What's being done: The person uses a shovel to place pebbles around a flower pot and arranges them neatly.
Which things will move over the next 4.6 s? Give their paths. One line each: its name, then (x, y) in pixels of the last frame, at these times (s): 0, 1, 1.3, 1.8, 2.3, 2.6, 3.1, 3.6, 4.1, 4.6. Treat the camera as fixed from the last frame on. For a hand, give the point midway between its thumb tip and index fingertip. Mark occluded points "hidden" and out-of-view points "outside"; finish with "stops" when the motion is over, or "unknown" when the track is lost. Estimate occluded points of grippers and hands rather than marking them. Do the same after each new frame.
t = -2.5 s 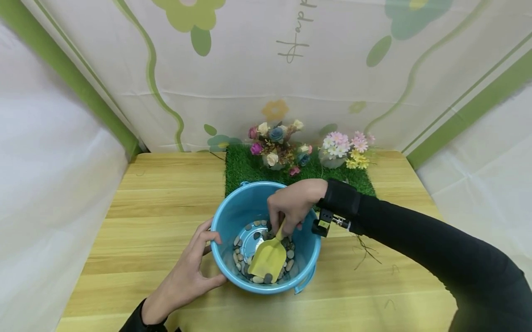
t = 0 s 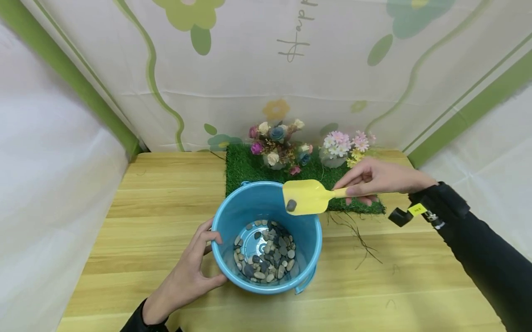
yellow plastic shovel: (318, 196) (364, 189) (364, 190) (364, 189) (364, 188) (365, 186) (354, 186) (333, 185) (299, 200) (274, 218)
dark gray pebble: (291, 205) (341, 184) (342, 185) (343, 185) (341, 185) (333, 181) stops
right hand: (345, 194) (386, 193) (384, 194) (384, 192) (380, 190) (382, 187) (378, 189) (361, 187) (323, 200) (289, 214)

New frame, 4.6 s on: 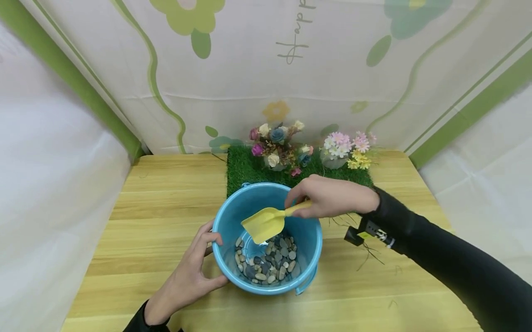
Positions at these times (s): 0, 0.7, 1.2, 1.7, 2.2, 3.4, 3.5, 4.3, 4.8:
yellow plastic shovel: (274, 219) (264, 229) (262, 235) (260, 240) (261, 240) (258, 245) stops
right hand: (289, 215) (272, 219) (269, 227) (272, 230) (272, 235) stops

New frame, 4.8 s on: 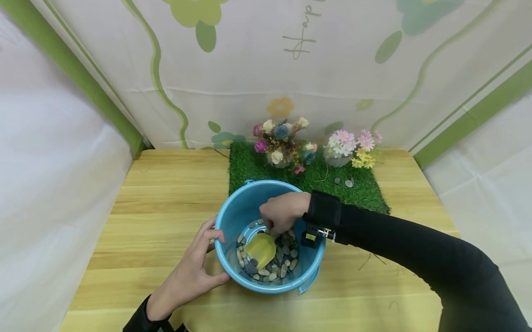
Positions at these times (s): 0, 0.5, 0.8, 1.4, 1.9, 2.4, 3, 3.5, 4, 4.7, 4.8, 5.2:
yellow plastic shovel: (263, 243) (264, 242) (265, 242) (262, 244) (264, 244) (265, 245) (264, 247) (264, 248) (266, 244) (267, 239) (269, 236) (281, 219)
scoopful of elongated gray pebbles: hidden hidden hidden hidden hidden (251, 267) (251, 267) (252, 268) (251, 267) (248, 263) (251, 260) (259, 237)
right hand: (277, 235) (279, 235) (278, 234) (275, 236) (279, 239) (279, 239) (275, 240) (273, 240) (279, 231) (283, 223) (286, 222) (303, 207)

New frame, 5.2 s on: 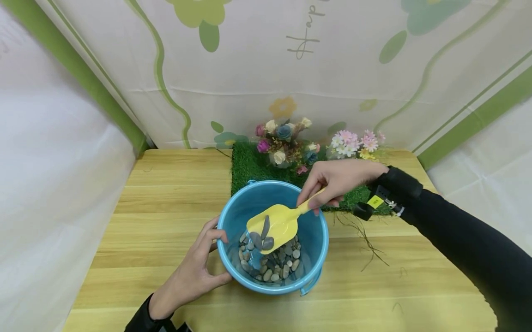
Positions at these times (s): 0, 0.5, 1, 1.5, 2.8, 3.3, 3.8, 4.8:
yellow plastic shovel: (284, 219) (317, 196) (351, 179) (364, 190) (369, 185) (375, 182) (381, 192) (311, 195)
scoopful of elongated gray pebbles: (262, 238) (294, 205) (326, 180) (343, 187) stops
right hand: (306, 208) (342, 190) (375, 181) (388, 193) (387, 184) (395, 180) (407, 188) (336, 193)

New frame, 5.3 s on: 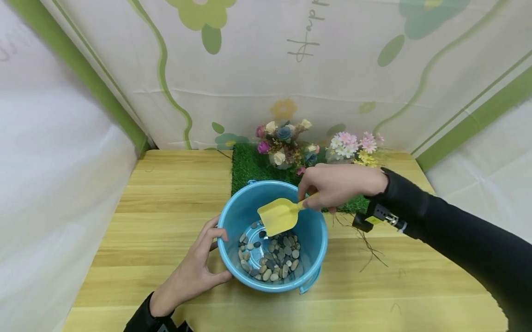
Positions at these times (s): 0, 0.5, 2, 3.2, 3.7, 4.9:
yellow plastic shovel: (288, 211) (276, 220) (267, 235) (264, 240) (261, 241) (263, 247)
scoopful of gray and pale pebbles: hidden hidden hidden (246, 252) (242, 254) (246, 265)
right hand: (301, 208) (290, 213) (280, 229) (276, 239) stops

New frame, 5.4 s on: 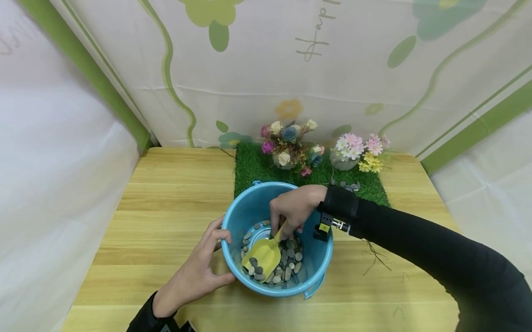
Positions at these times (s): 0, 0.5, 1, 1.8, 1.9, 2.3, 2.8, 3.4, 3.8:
yellow plastic shovel: (268, 251) (269, 248) (275, 245) (284, 238) (286, 234) (299, 207) (334, 178) (359, 183) (364, 187)
scoopful of gray and pale pebbles: (257, 269) (257, 269) (259, 269) (264, 262) (264, 256) (272, 221) (307, 180) (337, 180) (343, 185)
right hand: (278, 242) (279, 237) (288, 233) (304, 224) (307, 221) (322, 199) (359, 177) (384, 186) (385, 187)

